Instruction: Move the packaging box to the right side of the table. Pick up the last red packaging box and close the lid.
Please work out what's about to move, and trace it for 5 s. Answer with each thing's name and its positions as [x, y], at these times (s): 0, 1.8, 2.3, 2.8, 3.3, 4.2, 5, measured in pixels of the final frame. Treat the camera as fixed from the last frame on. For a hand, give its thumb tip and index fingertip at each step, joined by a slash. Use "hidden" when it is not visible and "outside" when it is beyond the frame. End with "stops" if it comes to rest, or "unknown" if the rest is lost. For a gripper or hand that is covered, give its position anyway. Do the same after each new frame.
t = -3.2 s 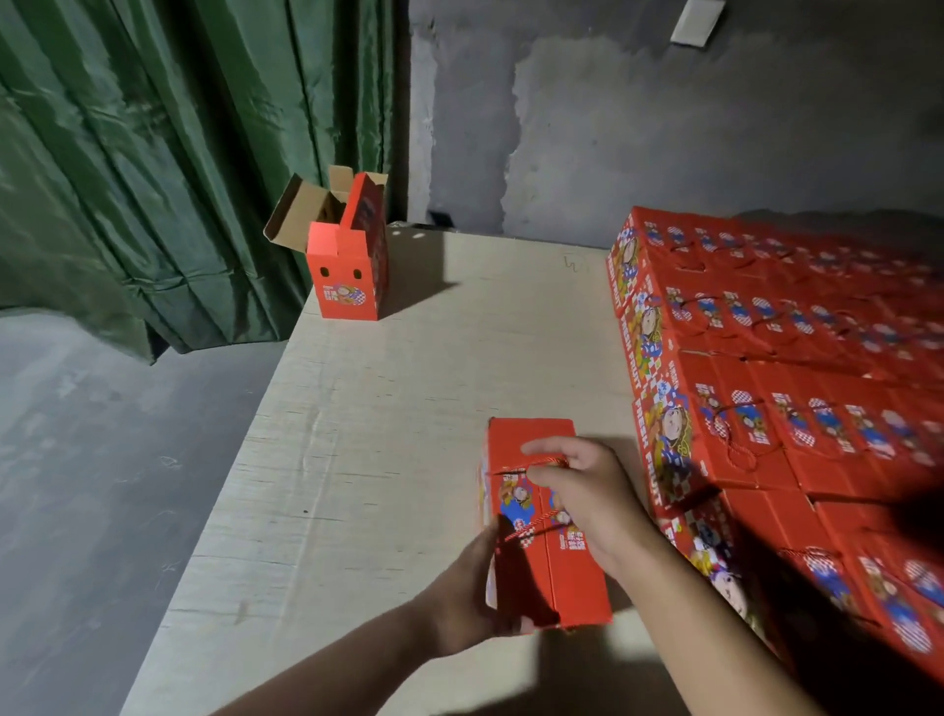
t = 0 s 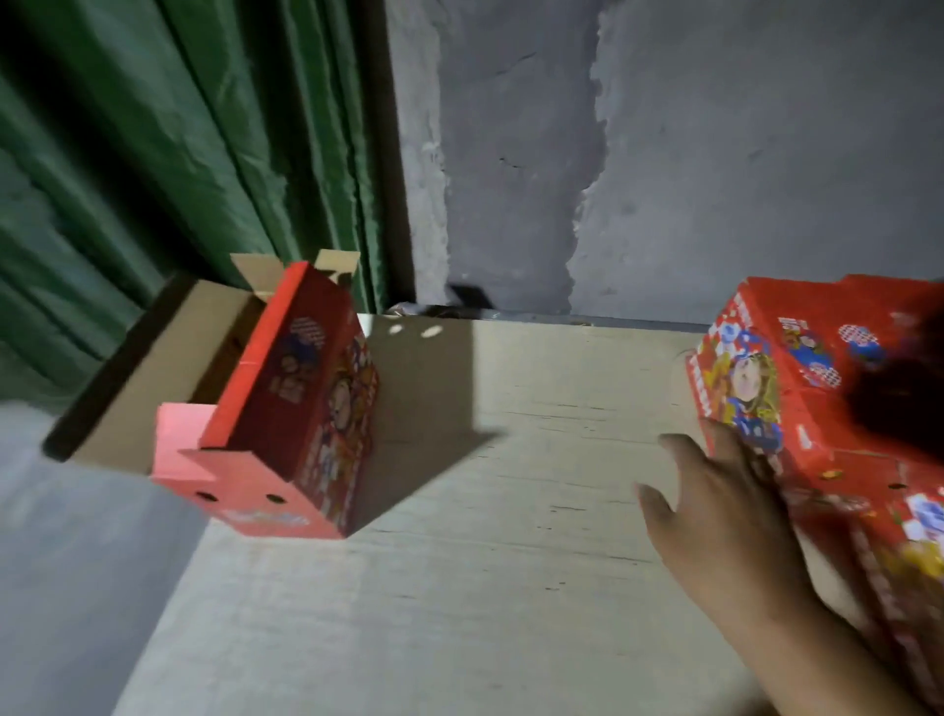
red fruit packaging box: [265, 413] hidden outside outside hidden outside outside

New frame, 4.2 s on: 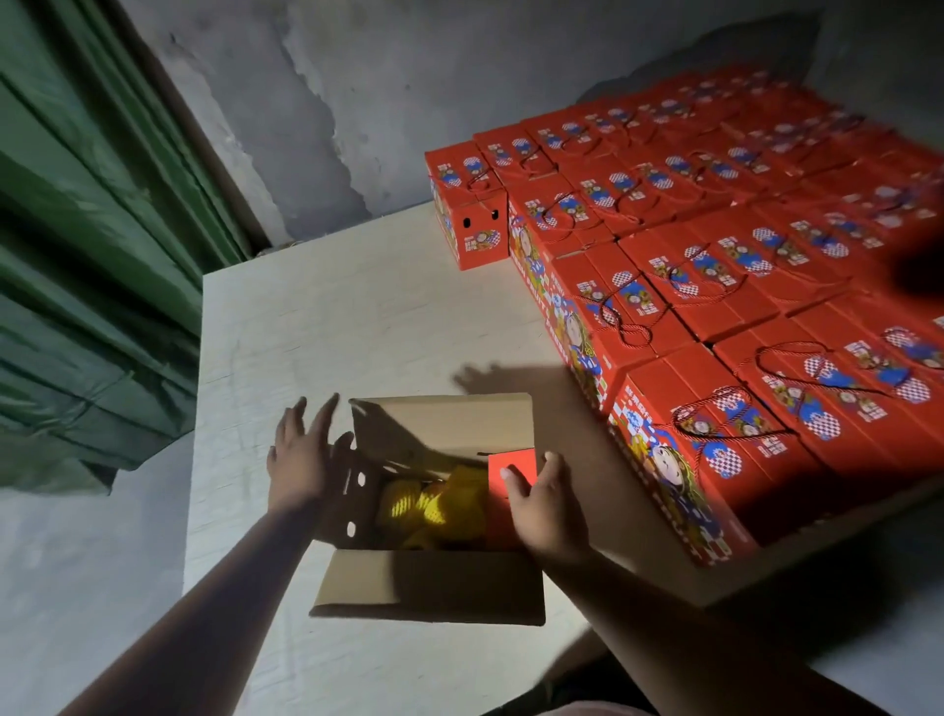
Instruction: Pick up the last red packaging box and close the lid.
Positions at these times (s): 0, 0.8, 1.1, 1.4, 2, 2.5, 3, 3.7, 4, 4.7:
red fruit packaging box: [438, 509] [440, 513] [443, 523] [440, 526] [442, 513] [449, 518] [448, 528] [450, 529] [449, 527] [450, 534]
left hand: [342, 434]/[328, 396] [362, 516]/[368, 468] [333, 543]/[359, 487] [319, 567]/[358, 493] [359, 517]/[363, 476] [370, 565]/[378, 482] [375, 578]/[385, 505] [397, 561]/[366, 504] [404, 558]/[367, 508] [372, 541]/[359, 498]
right hand: [507, 470]/[541, 462] [502, 477]/[514, 451] [513, 491]/[511, 462] [563, 535]/[530, 483] [533, 535]/[526, 451] [509, 569]/[511, 478] [524, 556]/[513, 484] [518, 544]/[522, 475] [517, 542]/[522, 478] [496, 486]/[489, 454]

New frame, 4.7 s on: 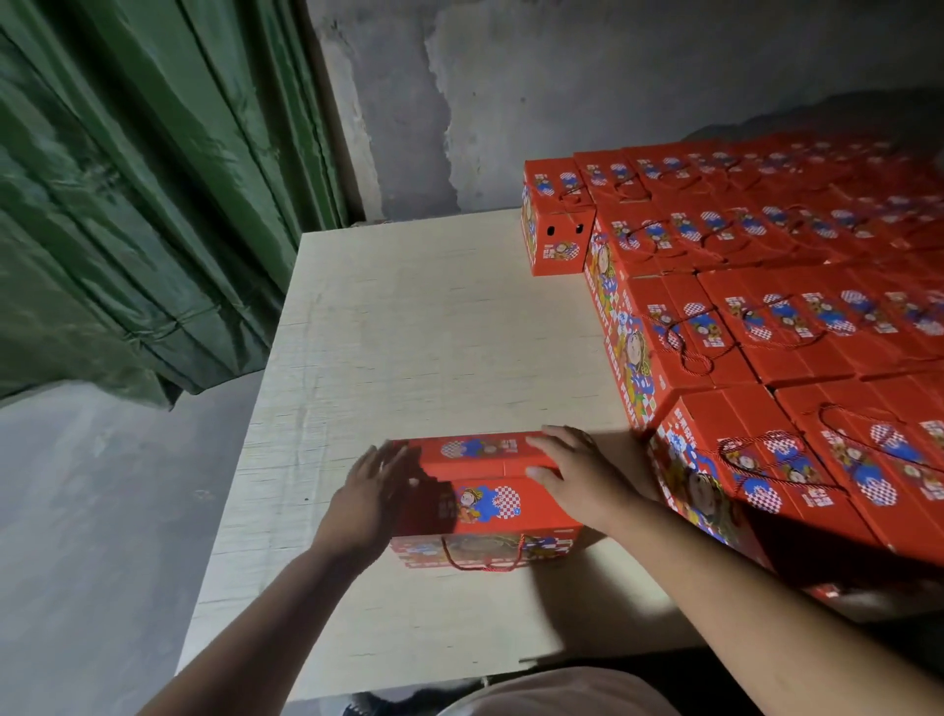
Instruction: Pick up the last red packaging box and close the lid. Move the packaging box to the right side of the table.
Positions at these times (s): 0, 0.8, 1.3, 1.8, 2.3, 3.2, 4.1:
red fruit packaging box: [481, 496] [480, 493] [477, 493] [471, 480] [480, 491] [522, 445] [558, 452]
left hand: [412, 479]/[408, 442] [443, 481]/[435, 435] [408, 475]/[398, 444] [424, 509]/[408, 464] [420, 544]/[412, 552] [523, 510]/[484, 440] [564, 555]/[516, 456]
right hand: [532, 465]/[531, 436] [515, 488]/[518, 432] [520, 554]/[551, 446] [493, 514]/[515, 439] [493, 439]/[477, 418] [505, 386]/[489, 365] [559, 569]/[558, 535]

